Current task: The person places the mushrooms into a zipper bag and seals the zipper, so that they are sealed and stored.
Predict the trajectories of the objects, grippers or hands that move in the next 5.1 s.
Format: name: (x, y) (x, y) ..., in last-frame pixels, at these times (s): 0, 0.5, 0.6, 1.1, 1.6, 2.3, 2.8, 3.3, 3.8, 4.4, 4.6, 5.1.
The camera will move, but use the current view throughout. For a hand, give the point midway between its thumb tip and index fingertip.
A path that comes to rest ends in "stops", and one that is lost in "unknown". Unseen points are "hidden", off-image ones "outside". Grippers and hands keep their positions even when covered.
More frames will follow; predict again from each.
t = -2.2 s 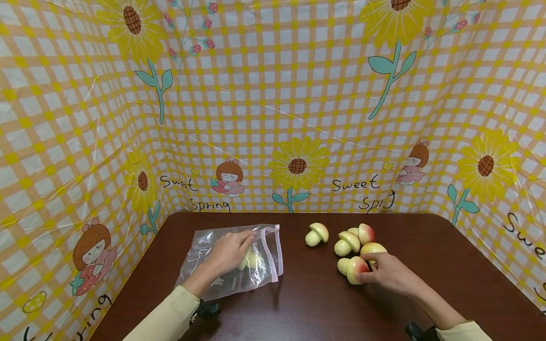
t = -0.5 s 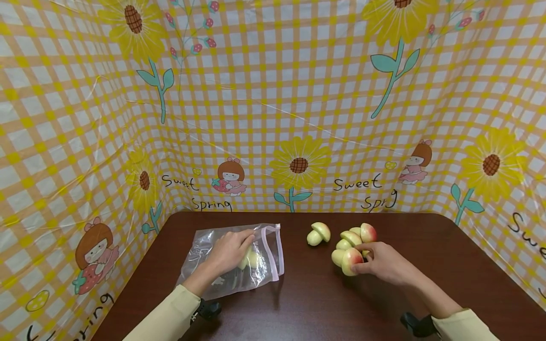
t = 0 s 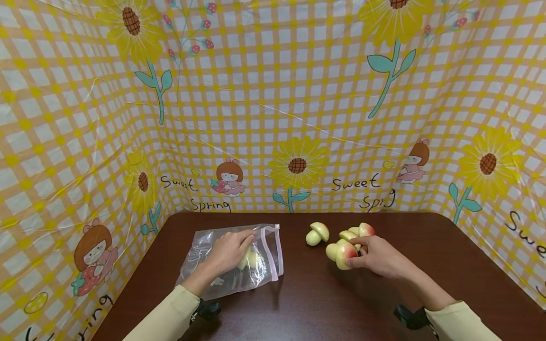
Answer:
yellow toy mushroom with red-tipped cap: (342, 254) (334, 249) (332, 248) (320, 241) (308, 237) (290, 237) (281, 242) (275, 247) (270, 251) (261, 257) (259, 258) (257, 260)
right hand: (357, 254) (350, 246) (348, 246) (335, 239) (324, 235) (307, 236) (297, 240) (293, 245) (289, 248) (285, 254) (283, 255) (288, 249)

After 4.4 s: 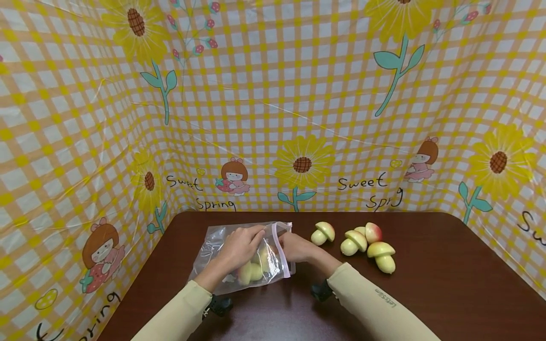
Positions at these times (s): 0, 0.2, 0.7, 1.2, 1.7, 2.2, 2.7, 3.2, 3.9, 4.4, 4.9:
right hand: (290, 253) (288, 255) (293, 249) (304, 244) (317, 240) (331, 237) (345, 235) (358, 232) (374, 231) (384, 234) (391, 237)

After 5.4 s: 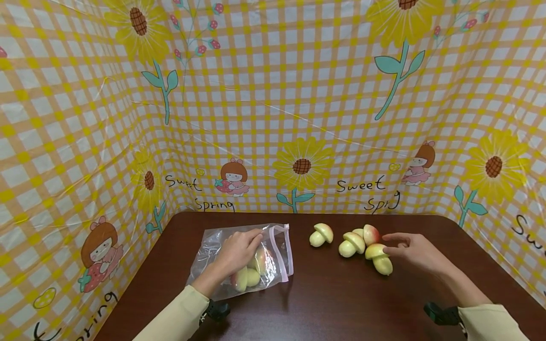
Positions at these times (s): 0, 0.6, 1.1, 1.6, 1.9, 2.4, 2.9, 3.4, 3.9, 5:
right hand: (394, 242) (397, 246) (395, 248) stops

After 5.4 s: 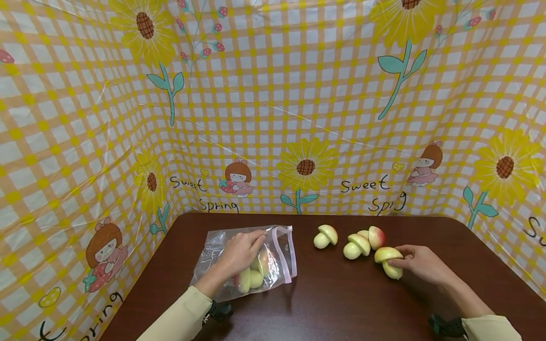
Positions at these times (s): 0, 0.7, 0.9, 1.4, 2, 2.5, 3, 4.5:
yellow toy mushroom: (389, 261) (390, 260) (389, 259) (391, 254) (387, 247) (385, 244) (379, 240) (346, 228)
right hand: (401, 254) (401, 252) (401, 251) (402, 247) (399, 240) (397, 237) (390, 233) (358, 218)

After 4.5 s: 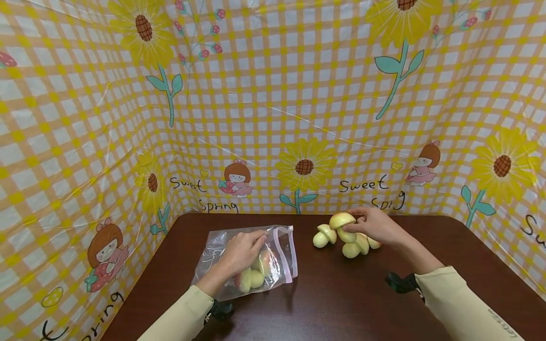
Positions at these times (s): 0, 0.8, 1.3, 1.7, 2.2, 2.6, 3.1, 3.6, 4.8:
yellow toy mushroom: (344, 227) (323, 228) (311, 232) (300, 240) (294, 245) (289, 250) (281, 251) (271, 254) (268, 265)
right hand: (357, 218) (338, 219) (324, 223) (314, 232) (307, 238) (301, 243) (295, 243) (291, 250) (301, 249)

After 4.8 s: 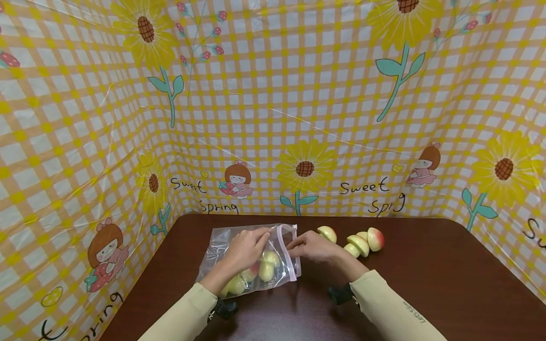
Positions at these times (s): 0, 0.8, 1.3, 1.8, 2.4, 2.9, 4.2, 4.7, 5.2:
right hand: (301, 251) (321, 237) (329, 230) (337, 224) (349, 223) (357, 224) (372, 235) (371, 237) (370, 239)

